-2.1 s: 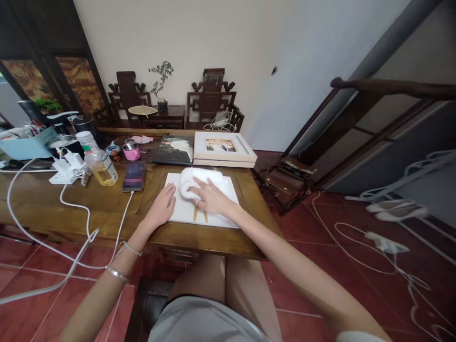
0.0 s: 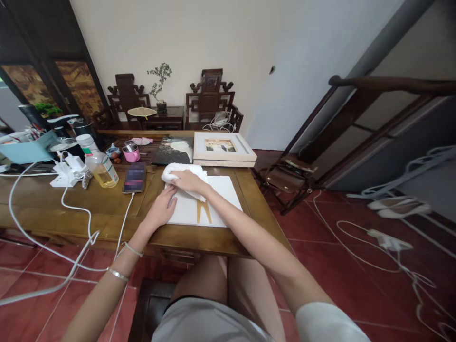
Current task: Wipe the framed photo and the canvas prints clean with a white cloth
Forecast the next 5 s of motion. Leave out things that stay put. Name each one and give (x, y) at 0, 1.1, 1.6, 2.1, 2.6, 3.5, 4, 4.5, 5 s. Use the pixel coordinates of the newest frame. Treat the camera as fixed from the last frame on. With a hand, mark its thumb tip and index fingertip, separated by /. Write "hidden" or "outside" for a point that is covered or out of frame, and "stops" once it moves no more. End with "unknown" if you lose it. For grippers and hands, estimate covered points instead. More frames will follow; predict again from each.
white cloth: (184, 174) (227, 183) (229, 224) (224, 179) (209, 216) (205, 219) (201, 178) (221, 204) (192, 187)
left hand: (178, 198)/(180, 189) (176, 198)/(180, 192) (177, 198)/(180, 191) (176, 198)/(179, 192) (177, 198)/(180, 191) (176, 198)/(180, 191) (174, 195)/(178, 189) (174, 198)/(179, 189) (165, 187)/(169, 179)
right hand: (175, 179)/(170, 178) (213, 188)/(206, 186) (242, 249)/(229, 252) (209, 183)/(203, 181) (220, 240)/(202, 237) (221, 246)/(199, 244) (191, 195)/(183, 189) (223, 224)/(209, 218) (184, 210)/(174, 203)

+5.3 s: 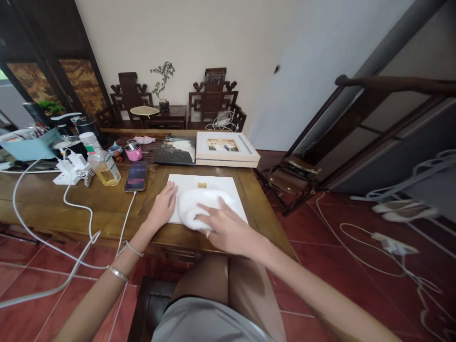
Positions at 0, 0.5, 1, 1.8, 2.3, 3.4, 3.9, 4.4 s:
white cloth: (206, 207) (188, 174) (237, 200) (217, 185) (223, 206) (210, 177) (204, 210) (202, 177)
right hand: (202, 233)/(191, 228) (177, 181)/(172, 181) (231, 208)/(223, 205) (203, 196)/(197, 191) (215, 215)/(208, 215) (199, 191)/(189, 185) (207, 235)/(196, 229) (187, 192)/(183, 185)

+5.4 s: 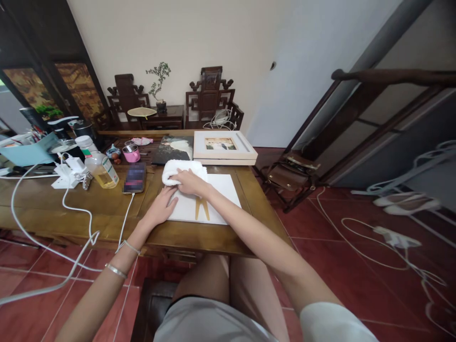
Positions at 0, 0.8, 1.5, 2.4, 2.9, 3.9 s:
white cloth: (184, 173) (248, 194) (240, 220) (243, 221) (207, 186) (198, 203)
left hand: (178, 198)/(179, 188) (178, 198)/(179, 189) (178, 199)/(180, 189) (177, 200)/(180, 189) (178, 198)/(179, 188) (165, 192)/(167, 182)
right hand: (182, 185)/(169, 184) (258, 216)/(234, 218) (262, 253)/(229, 251) (267, 246)/(234, 244) (202, 206)/(188, 198) (208, 226)/(190, 226)

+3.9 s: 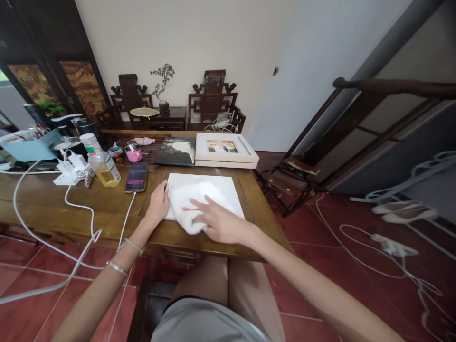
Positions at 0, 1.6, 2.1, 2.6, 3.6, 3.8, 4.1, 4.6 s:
white cloth: (199, 204) hidden (283, 162) (243, 208) (243, 214) stops
white canvas print of wedding couple: (203, 198) hidden (213, 213) (173, 214) (168, 194) (166, 186) (162, 168) (167, 154)
dark canvas print of bride: (175, 151) (175, 151) (175, 151) (175, 151) (173, 151) (169, 147) (166, 140) (168, 136)
left hand: (167, 191)/(169, 182) (184, 205)/(165, 192) (179, 231)/(170, 214) (153, 229)/(147, 220) (157, 206)/(147, 199) (156, 196)/(149, 188) (156, 178)/(153, 171) (164, 159)/(163, 158)

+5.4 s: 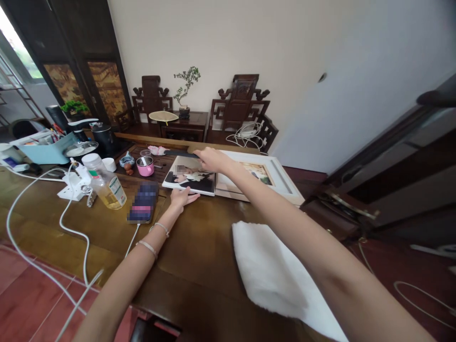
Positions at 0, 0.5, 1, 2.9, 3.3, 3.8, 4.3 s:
white cloth: (276, 272) (276, 272) (276, 272) (297, 270) (286, 263) (270, 243) (268, 231)
dark canvas print of bride: (185, 155) (184, 158) (198, 165) (235, 304) (226, 267) (230, 266) (230, 266)
left hand: (193, 186)/(190, 186) (190, 170)/(190, 172) (184, 161)/(182, 157) (179, 251)/(183, 251) (189, 236)/(174, 232) (185, 232)/(186, 217) (186, 233)/(186, 220)
right hand: (202, 161)/(196, 156) (200, 166)/(194, 161) (219, 184)/(206, 170) (321, 326)/(287, 312) (303, 313)/(268, 292) (277, 289)/(244, 266) (270, 263)/(249, 250)

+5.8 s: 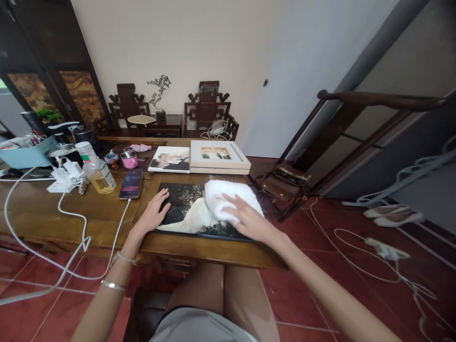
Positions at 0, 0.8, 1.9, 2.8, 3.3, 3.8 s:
white cloth: (232, 200) (233, 192) (218, 193) (204, 215) (208, 184) (220, 213)
right hand: (236, 220)/(220, 215) (231, 206)/(221, 203) (215, 207)/(203, 203) (206, 244)/(188, 239) (196, 194)/(189, 188) (225, 237)/(208, 234)

